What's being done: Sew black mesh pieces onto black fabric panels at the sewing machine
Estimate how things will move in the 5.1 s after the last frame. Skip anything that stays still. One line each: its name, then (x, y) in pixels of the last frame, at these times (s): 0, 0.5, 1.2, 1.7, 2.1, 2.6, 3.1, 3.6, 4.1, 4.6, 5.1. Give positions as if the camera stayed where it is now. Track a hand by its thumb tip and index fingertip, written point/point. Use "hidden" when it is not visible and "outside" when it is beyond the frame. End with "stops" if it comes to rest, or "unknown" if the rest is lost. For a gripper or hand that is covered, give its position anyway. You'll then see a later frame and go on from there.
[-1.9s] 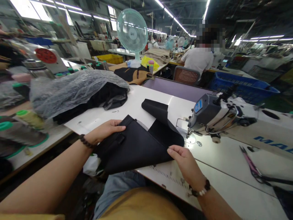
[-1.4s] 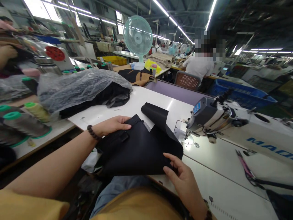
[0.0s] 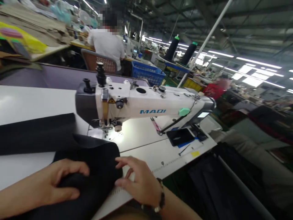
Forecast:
black fabric panel: (85, 177) (67, 202) outside outside outside outside outside outside outside outside outside
pink thread snips: (157, 126) (147, 139) (118, 177) (113, 176) (110, 176) (110, 176) (110, 175) (104, 178) (106, 175) (102, 178) (102, 177)
right hand: (121, 177)/(119, 159) (154, 126)/(152, 121) (106, 184)/(102, 167) (103, 178)/(95, 171) (98, 182)/(89, 173) (96, 184)/(88, 176) (95, 183)/(87, 180) (87, 185)/(81, 178) (91, 180)/(83, 179) (86, 182)/(82, 175) (86, 182)/(81, 176)

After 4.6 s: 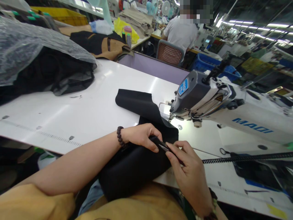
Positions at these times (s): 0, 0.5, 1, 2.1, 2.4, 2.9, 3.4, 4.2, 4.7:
pink thread snips: (171, 153) (171, 153) (172, 152) (170, 150) (169, 150) (166, 148) (166, 147) (162, 144) (163, 144)
left hand: (159, 153)/(161, 149) (159, 153)/(159, 148) (159, 153)/(159, 148) (160, 154)/(150, 143) (160, 154)/(150, 143) (160, 154)/(151, 143) (160, 155)/(151, 143) (158, 150)/(151, 142) (158, 150)/(151, 141)
right hand: (171, 151)/(165, 143) (170, 151)/(164, 143) (171, 150)/(164, 146) (169, 148)/(162, 146) (168, 150)/(163, 146) (165, 146)/(159, 142) (165, 146)/(159, 143) (162, 144)/(156, 141) (162, 143)/(157, 142)

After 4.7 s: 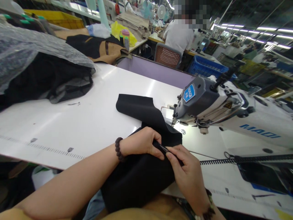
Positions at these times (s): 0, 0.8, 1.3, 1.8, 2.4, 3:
black fabric panel: (144, 165) (143, 163) (143, 164) (146, 161) (150, 159) (146, 155)
pink thread snips: (171, 155) (168, 152) (167, 152) (242, 171) (228, 143) (228, 143)
left hand: (165, 159)/(157, 149) (164, 159)/(154, 146) (164, 159)/(154, 146) (164, 156)/(153, 144) (163, 137)/(155, 142) (131, 144)/(129, 129)
right hand: (169, 152)/(163, 151) (167, 150)/(160, 148) (165, 147)/(159, 145) (239, 175)/(232, 167) (208, 149)/(201, 142) (179, 166)/(175, 153)

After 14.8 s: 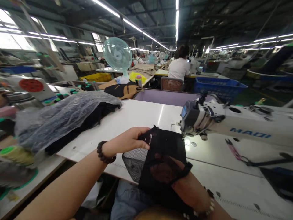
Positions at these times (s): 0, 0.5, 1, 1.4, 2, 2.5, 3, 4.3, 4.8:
black mesh piece: (153, 158) (163, 156) (164, 153) (137, 147) (173, 158) (173, 156) (172, 159) (173, 157) (173, 154)
left hand: (150, 147)/(153, 140) (159, 134)/(153, 139) (163, 126)/(158, 130) (149, 128)/(145, 132) (182, 139)/(180, 140) (180, 138)/(177, 138) (180, 137)/(177, 139) unknown
right hand: (169, 163)/(159, 155) (174, 169)/(173, 167) (170, 171)/(164, 179) (176, 215)/(168, 183) (189, 172)/(186, 170) (186, 154)/(181, 149) (187, 153)/(180, 147) (187, 164)/(181, 161) (184, 154)/(180, 152)

